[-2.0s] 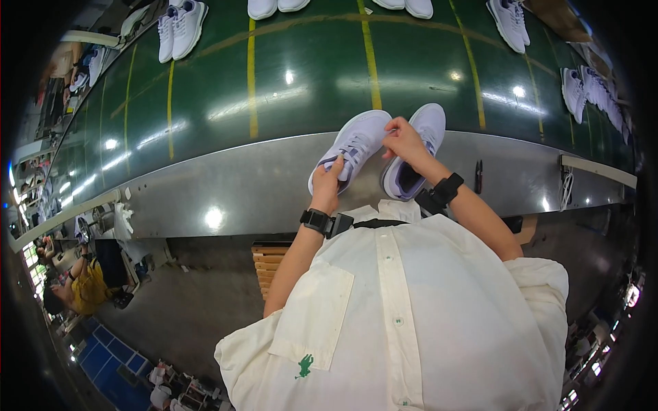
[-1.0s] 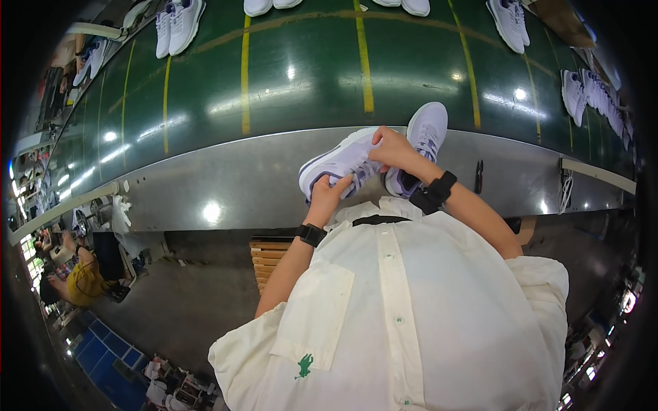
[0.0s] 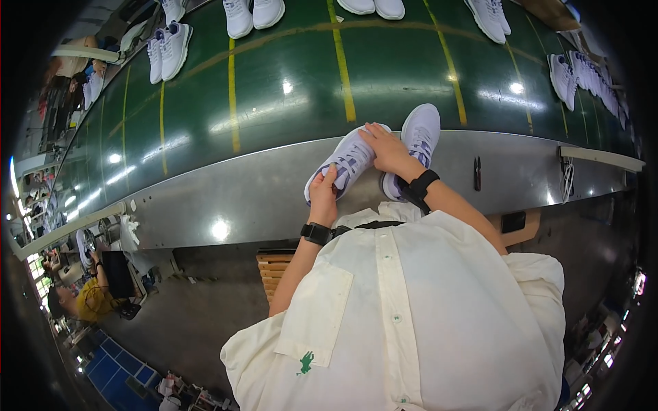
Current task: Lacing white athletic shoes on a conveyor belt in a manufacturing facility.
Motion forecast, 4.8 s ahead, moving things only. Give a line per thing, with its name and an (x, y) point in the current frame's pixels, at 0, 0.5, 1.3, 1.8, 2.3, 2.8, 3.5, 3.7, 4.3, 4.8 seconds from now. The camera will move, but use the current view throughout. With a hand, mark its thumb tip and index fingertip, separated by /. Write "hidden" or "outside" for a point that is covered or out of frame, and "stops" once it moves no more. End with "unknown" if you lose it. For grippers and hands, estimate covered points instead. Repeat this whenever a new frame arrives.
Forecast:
white and lavender sneaker: (347, 162) (335, 155) (329, 161) (331, 150) (344, 134) (369, 126) (225, 98) (175, 113) (161, 129) (161, 129)
white and lavender sneaker: (415, 147) (415, 147) (415, 147) (415, 147) (415, 147) (402, 148) (260, 91) (200, 103) (184, 117) (184, 117)
white and lavender sneaker: (268, 10) (268, 10) (268, 10) (268, 10) (268, 10) (268, 10) (268, 10) (268, 10) (231, 10) (236, 28)
white and lavender sneaker: (237, 16) (237, 16) (237, 16) (237, 16) (237, 16) (237, 16) (237, 16) (237, 16) (195, 22) (214, 9)
left hand: (331, 165)/(337, 162) (330, 163)/(334, 161) (329, 161)/(334, 158) (308, 163)/(313, 156) (316, 146)/(325, 139) (379, 183)/(368, 164) (263, 136)/(250, 130) (211, 139)/(202, 136) (245, 4)/(226, 2) (272, 38)/(269, 28)
right hand: (377, 159)/(362, 132) (358, 147)/(354, 139) (349, 146)/(348, 134) (360, 94)/(372, 95) (407, 102)/(405, 104) (440, 169)/(450, 160) (418, 152)/(425, 152) (420, 153)/(428, 154) (432, 166)/(439, 170) (425, 158)/(434, 159)

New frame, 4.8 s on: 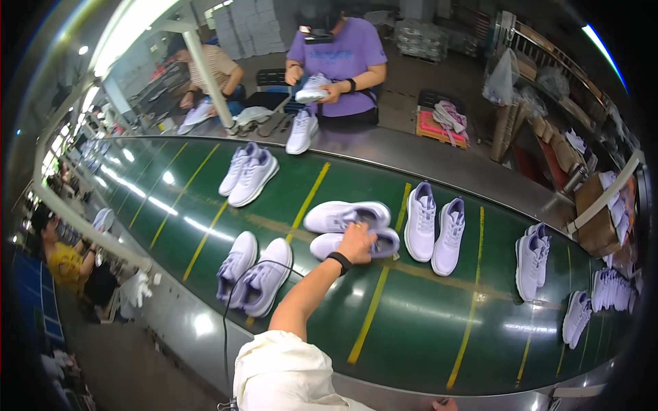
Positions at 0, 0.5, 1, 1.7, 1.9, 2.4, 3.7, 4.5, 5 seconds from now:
white and lavender sneaker: (350, 245) (379, 383) (370, 379) (361, 394) (356, 396) (359, 395) (348, 401) (349, 392) (352, 389)
white and lavender sneaker: (345, 216) (417, 400) (410, 395) outside outside stops
left hand: (368, 252)/(370, 240) outside/(378, 410) (356, 403)/(347, 388) outside/(343, 401) (329, 409)/(329, 398) (340, 406)/(344, 405) outside (338, 400)/(343, 402) (331, 392)/(336, 397)
right hand: (432, 401)/(439, 401) (446, 385)/(447, 383) (403, 410)/(424, 386) outside outside/(446, 407) (378, 398)/(374, 387) outside/(351, 410) (378, 398)/(380, 389) (352, 406)/(360, 397)

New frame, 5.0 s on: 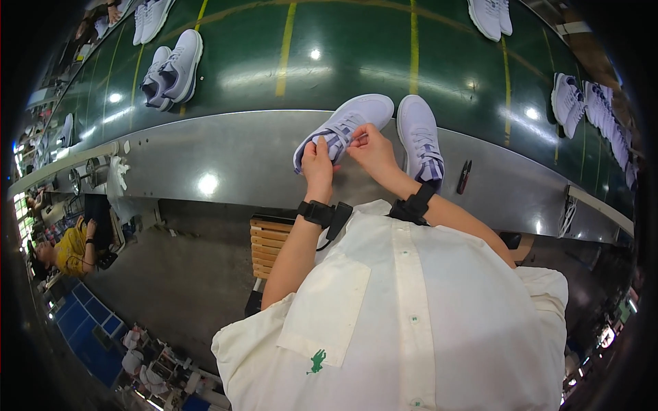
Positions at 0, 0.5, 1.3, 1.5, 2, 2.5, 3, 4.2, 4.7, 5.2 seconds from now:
white and lavender sneaker: (343, 130) (344, 133) (349, 134) (348, 136) (350, 133) (352, 136) (354, 136) (361, 135) (360, 139) (366, 136)
left hand: (321, 138)/(329, 145) (325, 137)/(330, 145) (335, 143)/(340, 142) (333, 144)/(336, 141) (334, 144)/(338, 140) (336, 144)/(336, 139) (343, 148)/(340, 141) (343, 155)/(335, 156) (345, 161)/(338, 161) (352, 159)/(348, 155)
right hand: (349, 148)/(355, 136) (347, 152)/(353, 138) (350, 138)/(355, 132) (348, 144)/(354, 136) (342, 146)/(354, 132) (345, 148)/(355, 131) (361, 145)/(358, 129) (452, 168)/(451, 161) (454, 172)/(453, 163) (444, 165)/(441, 156)

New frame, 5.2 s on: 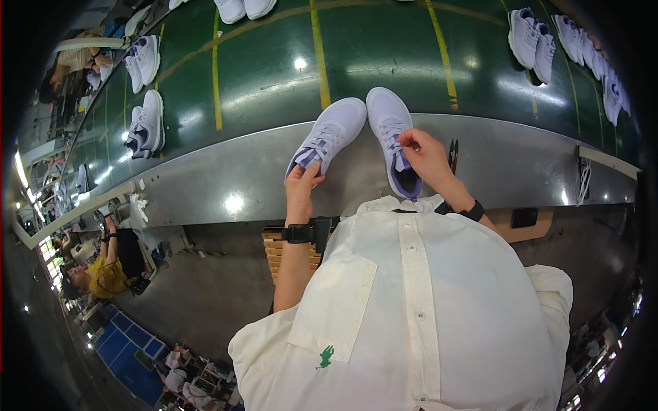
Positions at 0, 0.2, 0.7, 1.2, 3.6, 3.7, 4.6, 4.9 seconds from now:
white and lavender sneaker: (327, 139) (330, 138) (342, 127) (341, 136) (327, 134) (327, 134) (339, 135) (347, 124)
left hand: (316, 163)/(316, 160) (311, 155)/(315, 158) (334, 156)/(346, 153) (330, 157)/(340, 161) (311, 155)/(321, 156) (312, 154)/(321, 155) (321, 151)/(328, 154) (340, 146)/(342, 147)
right hand: (407, 148)/(402, 140) (373, 157)/(364, 149) (356, 160)/(359, 144) (360, 148)/(359, 135) (337, 147)/(340, 136) (337, 147)/(340, 136) (361, 138)/(364, 125) (422, 148)/(424, 140)

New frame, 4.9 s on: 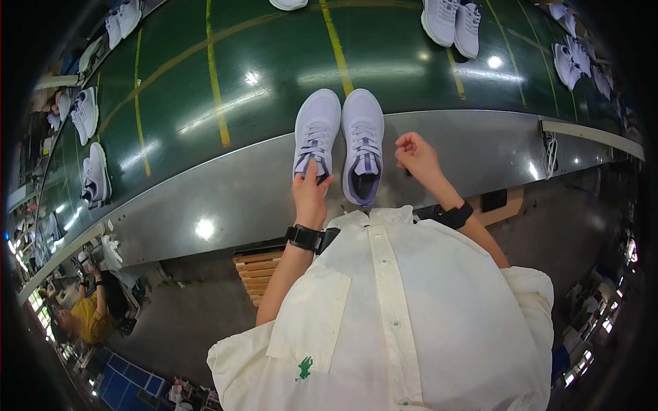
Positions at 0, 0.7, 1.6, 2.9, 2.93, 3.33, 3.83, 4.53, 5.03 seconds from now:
white and lavender sneaker: (363, 146) (364, 147) (363, 166) (370, 150) (369, 150) (368, 152) (370, 153) (383, 165) (378, 158)
left hand: (311, 161)/(314, 161) (348, 176)/(340, 154) (349, 191)/(345, 170) (343, 182)/(337, 160) (343, 182)/(336, 160) (341, 182)/(336, 161) (344, 184)/(336, 163) (351, 188)/(347, 167) (347, 182)/(342, 166)
right hand: (397, 152)/(398, 143) (363, 136)/(360, 128) (363, 178)/(355, 166) (370, 163)/(374, 153) (370, 163)/(373, 152) (383, 165)/(384, 151) (370, 145)/(367, 137) (389, 164)/(394, 151) (400, 154)/(393, 139)

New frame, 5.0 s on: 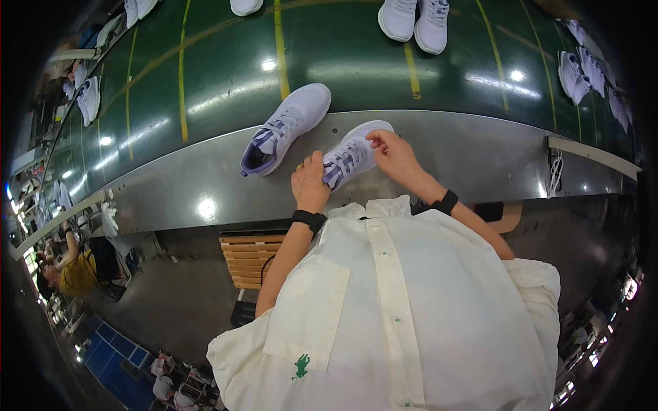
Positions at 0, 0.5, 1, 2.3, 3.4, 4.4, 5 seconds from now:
white and lavender sneaker: (286, 128) (286, 128) (286, 128) (286, 128) (299, 134) (332, 133) (336, 130)
white and lavender sneaker: (354, 154) (355, 152) (353, 151) (342, 138) (345, 134) (367, 144) (375, 138)
left hand: (324, 175)/(320, 159) (325, 175)/(322, 154) (322, 173)/(318, 154) (328, 169)/(320, 152) (306, 168)/(291, 143) (330, 158)/(317, 135) (358, 196)/(355, 176)
right hand: (378, 151)/(372, 136) (368, 156)/(370, 146) (370, 153)/(374, 135) (349, 137)/(347, 125) (317, 171)/(307, 152) (363, 159)/(366, 146) (376, 173)/(388, 150)

